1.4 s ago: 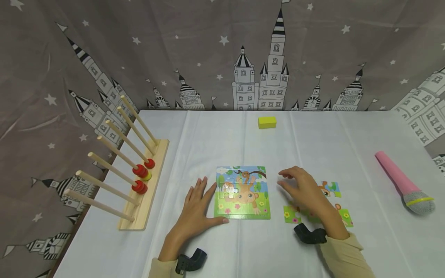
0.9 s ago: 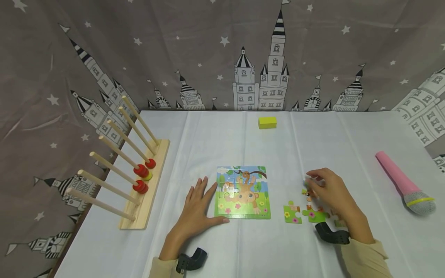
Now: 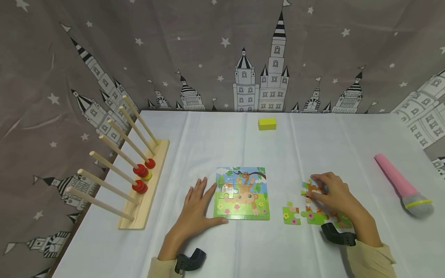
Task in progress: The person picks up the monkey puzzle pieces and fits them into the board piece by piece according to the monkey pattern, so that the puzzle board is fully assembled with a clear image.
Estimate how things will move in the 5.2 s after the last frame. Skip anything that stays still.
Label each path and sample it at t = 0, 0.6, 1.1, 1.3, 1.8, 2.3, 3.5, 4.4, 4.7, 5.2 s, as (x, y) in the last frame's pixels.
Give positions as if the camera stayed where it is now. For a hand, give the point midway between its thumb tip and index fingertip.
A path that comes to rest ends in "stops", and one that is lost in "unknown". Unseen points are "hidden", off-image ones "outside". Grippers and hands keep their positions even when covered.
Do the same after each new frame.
puzzle piece with monkey body: (311, 189) (311, 190) (311, 188) (311, 188) (311, 189) (311, 189) (306, 188) (276, 183) (256, 184) (245, 186)
right hand: (301, 185) (300, 188) (301, 187) (300, 187) (300, 187) (300, 188) (290, 188) (262, 183) (243, 184) (231, 185)

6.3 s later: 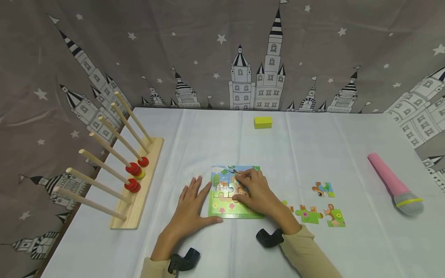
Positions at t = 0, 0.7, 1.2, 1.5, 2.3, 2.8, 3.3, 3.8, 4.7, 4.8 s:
right hand: (225, 187) (226, 185) (242, 176) (275, 171) (326, 179) (319, 187) (317, 188) (317, 184) (304, 188) (303, 189)

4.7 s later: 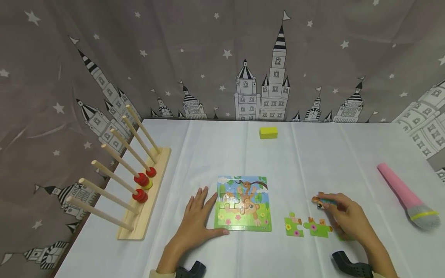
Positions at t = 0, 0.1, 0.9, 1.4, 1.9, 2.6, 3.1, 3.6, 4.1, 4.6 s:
blue puzzle piece with monkey eye: (325, 202) (323, 202) (296, 202) (262, 198) (257, 196) (257, 197) (258, 198) stops
right hand: (311, 198) (310, 199) (282, 199) (251, 198) (246, 194) (247, 197) (247, 198) (247, 201) (252, 206) (267, 211)

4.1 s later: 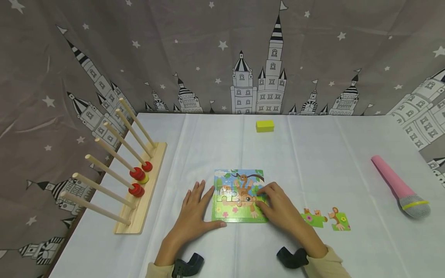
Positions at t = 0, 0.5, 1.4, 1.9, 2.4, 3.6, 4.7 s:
green corner puzzle piece with yellow and pink flowers: hidden hidden (293, 216) (294, 215) (294, 215) (291, 217) (255, 206)
right hand: (248, 199) (264, 204) (287, 205) (283, 211) (283, 213) (282, 213) (243, 201)

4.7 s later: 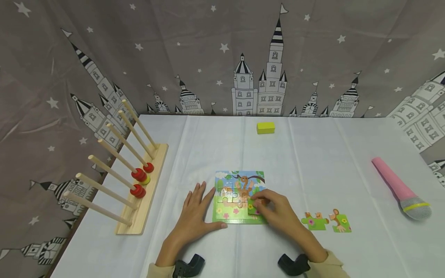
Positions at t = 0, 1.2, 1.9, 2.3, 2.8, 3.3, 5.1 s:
green corner puzzle piece with yellow and pink flowers: (256, 206) (224, 210) stops
right hand: (244, 202) (213, 202) (213, 204) (213, 205) (214, 205) (225, 202) (305, 216)

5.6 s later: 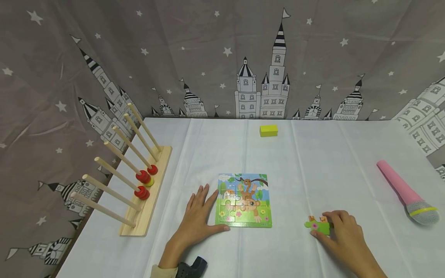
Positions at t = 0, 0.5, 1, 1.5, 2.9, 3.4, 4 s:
green edge puzzle piece with pink flower: (318, 226) (316, 226) (310, 227) (288, 229) (243, 212) stops
right hand: (309, 223) (307, 219) (297, 223) (276, 226) (231, 209) stops

